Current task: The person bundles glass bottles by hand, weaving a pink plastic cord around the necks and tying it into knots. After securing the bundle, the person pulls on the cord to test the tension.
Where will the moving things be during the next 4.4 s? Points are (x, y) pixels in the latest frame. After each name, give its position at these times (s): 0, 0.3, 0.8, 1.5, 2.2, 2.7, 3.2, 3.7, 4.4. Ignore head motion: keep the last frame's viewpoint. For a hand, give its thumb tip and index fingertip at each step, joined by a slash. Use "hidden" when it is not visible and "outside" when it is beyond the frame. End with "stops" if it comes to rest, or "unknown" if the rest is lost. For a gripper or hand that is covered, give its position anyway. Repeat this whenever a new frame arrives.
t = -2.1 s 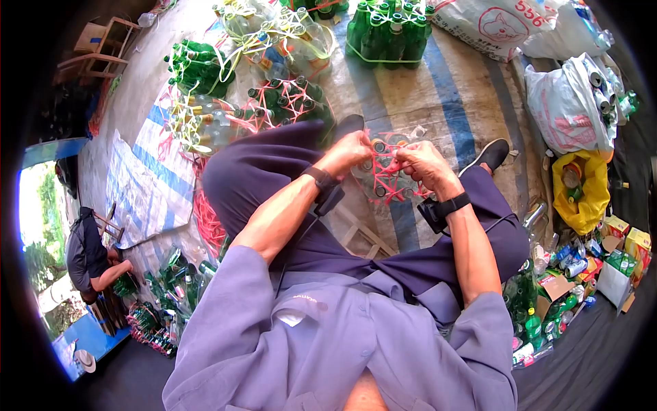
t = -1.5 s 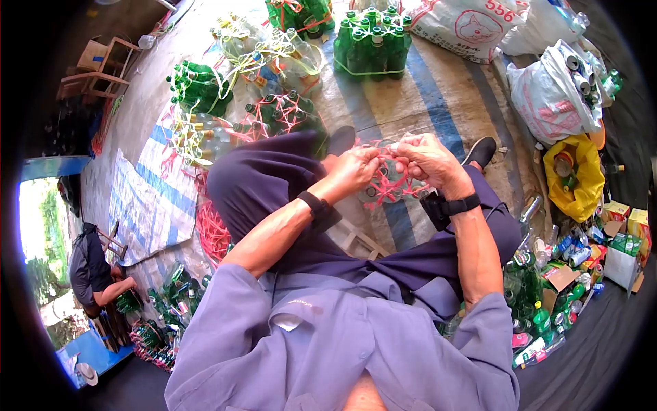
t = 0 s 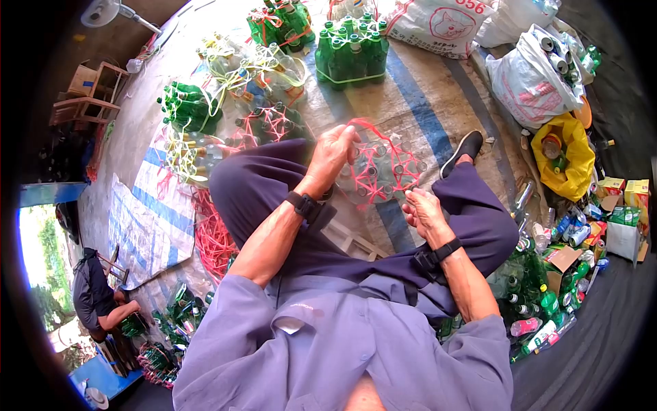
bundle of clear glass bottles: (380, 173) (380, 173) (380, 173) (380, 173) (380, 164) (379, 157) (388, 156) stops
pink plastic cord: (370, 127) (366, 145) (365, 159) (389, 185) (394, 180) (397, 172) (409, 161) (425, 167) (396, 202)
left hand: (353, 125)/(357, 140) (351, 137)/(349, 146) (349, 166)/(342, 170) (379, 192)/(369, 191) (391, 183)/(377, 182) (396, 171)/(383, 172) (411, 188)/(396, 187) (428, 192)/(416, 196) (415, 241)/(403, 235)
right hand: (406, 188)/(407, 187) (412, 183)/(411, 187) (404, 184)/(403, 191) (401, 179)/(403, 175) (404, 179)/(408, 171) (410, 173)/(408, 165) (421, 147)/(416, 141) (414, 138)/(413, 130) (410, 190)/(416, 204)

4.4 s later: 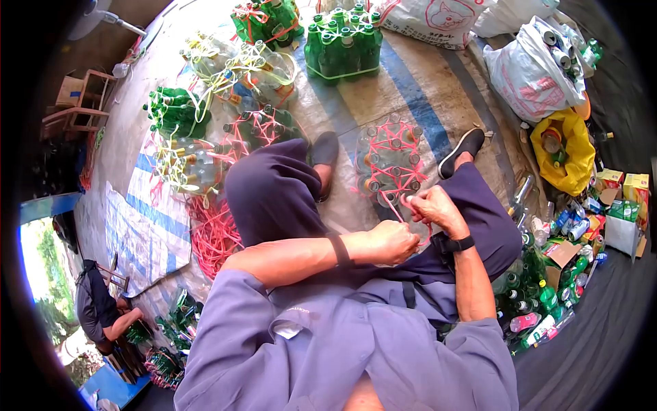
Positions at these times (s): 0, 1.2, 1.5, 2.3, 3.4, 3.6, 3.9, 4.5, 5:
pink plastic cord: (394, 209) (390, 203) (389, 201) (387, 179) (389, 176) (389, 176) (388, 178) (386, 176) (388, 186)
left hand: (414, 248)/(402, 242) (408, 255)/(415, 238) (387, 189)/(384, 181) (375, 185)/(376, 178) (380, 176)/(383, 172) (381, 186)/(385, 177) (380, 189)/(384, 180) (367, 182)/(379, 178) (382, 183)/(380, 179)
right hand: (409, 196)/(415, 210) (390, 204)/(389, 210) (390, 200)/(389, 210) (395, 182)/(397, 186) (394, 180)/(397, 182) (394, 181)/(396, 180) (392, 183)/(394, 182) (390, 183)/(395, 184) (398, 183)/(398, 184)

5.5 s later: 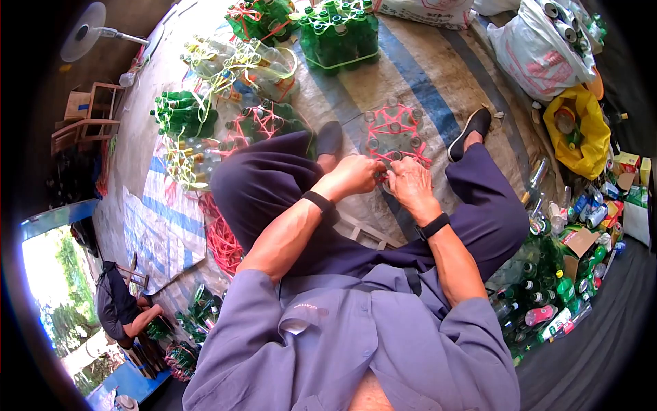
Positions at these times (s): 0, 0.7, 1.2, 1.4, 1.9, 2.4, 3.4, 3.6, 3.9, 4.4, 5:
pink plastic cord: (385, 175) (383, 173) (382, 172) (382, 173) (380, 186) (380, 202) (387, 185) (382, 176) (382, 172) (372, 168) (377, 163)
left hand: (379, 178)/(383, 170) (373, 175)/(381, 168) (374, 177)/(382, 168) (376, 178)/(380, 166) (374, 177)/(379, 168) (375, 174)/(379, 166) (377, 176)/(373, 171) (376, 178)/(375, 169) (376, 178)/(378, 166) (367, 164)/(368, 150) (376, 154)/(362, 148)
right hand: (390, 171)/(394, 167) (382, 179)/(388, 182) (383, 173)/(386, 174) (383, 174)/(386, 175) (374, 205)/(380, 209) (373, 246)/(381, 244) (392, 201)/(404, 180) (382, 186)/(390, 174) (384, 175)/(390, 172) (374, 174)/(375, 179) (358, 176)/(359, 181)

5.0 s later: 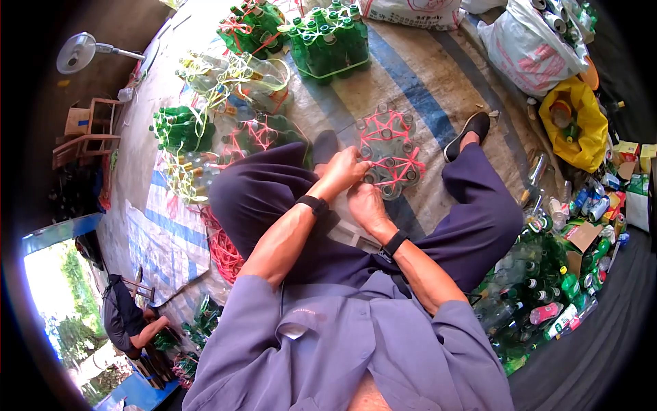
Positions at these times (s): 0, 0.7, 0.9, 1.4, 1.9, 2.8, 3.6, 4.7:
pink plastic cord: (371, 171) (371, 172) (371, 172) (372, 174) (374, 179) (356, 175) (371, 207) (376, 190)
left hand: (369, 162)/(356, 156) (372, 152)/(364, 151) (373, 151)/(365, 150) (374, 154)/(363, 142) (376, 167)/(388, 129) (351, 169)/(350, 167) (360, 174)/(357, 169) (370, 175)/(381, 166)
right hand: (352, 184)/(353, 189) (343, 191)/(345, 192) (338, 195)/(341, 194) (337, 195)/(340, 195) (339, 196)/(342, 198) (341, 191)/(341, 196) (384, 182)/(385, 189) (381, 173)/(376, 177)

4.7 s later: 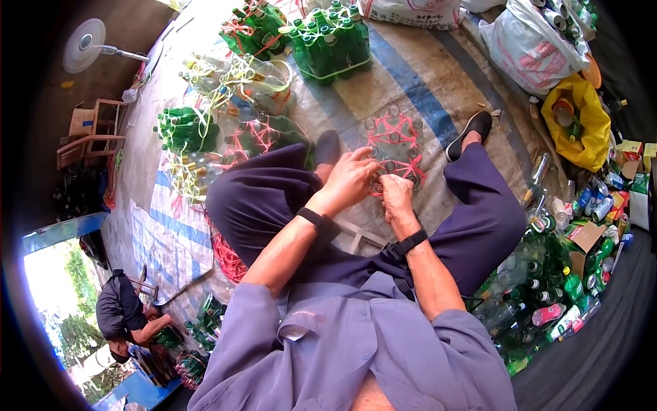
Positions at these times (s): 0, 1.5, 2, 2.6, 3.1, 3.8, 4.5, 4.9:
pink plastic cord: (376, 189) (382, 194) (362, 221) (358, 216) (362, 209) (370, 202) stops
left hand: (370, 174)/(380, 166) (374, 174)/(385, 155) (374, 174)/(387, 155) (378, 176)/(389, 155) stops
right hand: (380, 172)/(376, 176) (389, 186)/(389, 192) (377, 194)/(374, 200) (369, 183)/(365, 194) (369, 182)/(366, 189) (370, 177)/(362, 189) stops

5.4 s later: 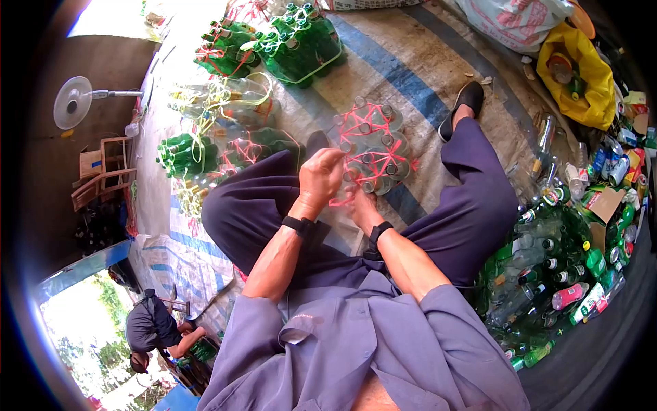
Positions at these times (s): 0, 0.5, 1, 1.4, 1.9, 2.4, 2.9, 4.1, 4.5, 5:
pink plastic cord: (342, 200) (353, 196) (357, 195) (352, 200) (352, 199) (346, 203) (345, 194) (361, 178) (364, 173) (366, 166)
left hand: (338, 156)/(341, 151) (355, 170)/(358, 166) (356, 179)/(362, 178) (353, 183)/(354, 182) (354, 181)/(361, 176) (355, 180)/(360, 179) (358, 179)/(364, 175) (359, 168)/(360, 163) (361, 159)/(364, 155) (366, 143)/(363, 142)
right hand: (357, 177)/(347, 187) (358, 174)/(353, 186) (357, 177)/(355, 187) (354, 180)/(352, 186) (352, 186)/(354, 186) (354, 182)/(356, 189) (348, 184)/(350, 187) (346, 191)/(347, 190) (345, 187)/(345, 189) (352, 181)/(347, 188)

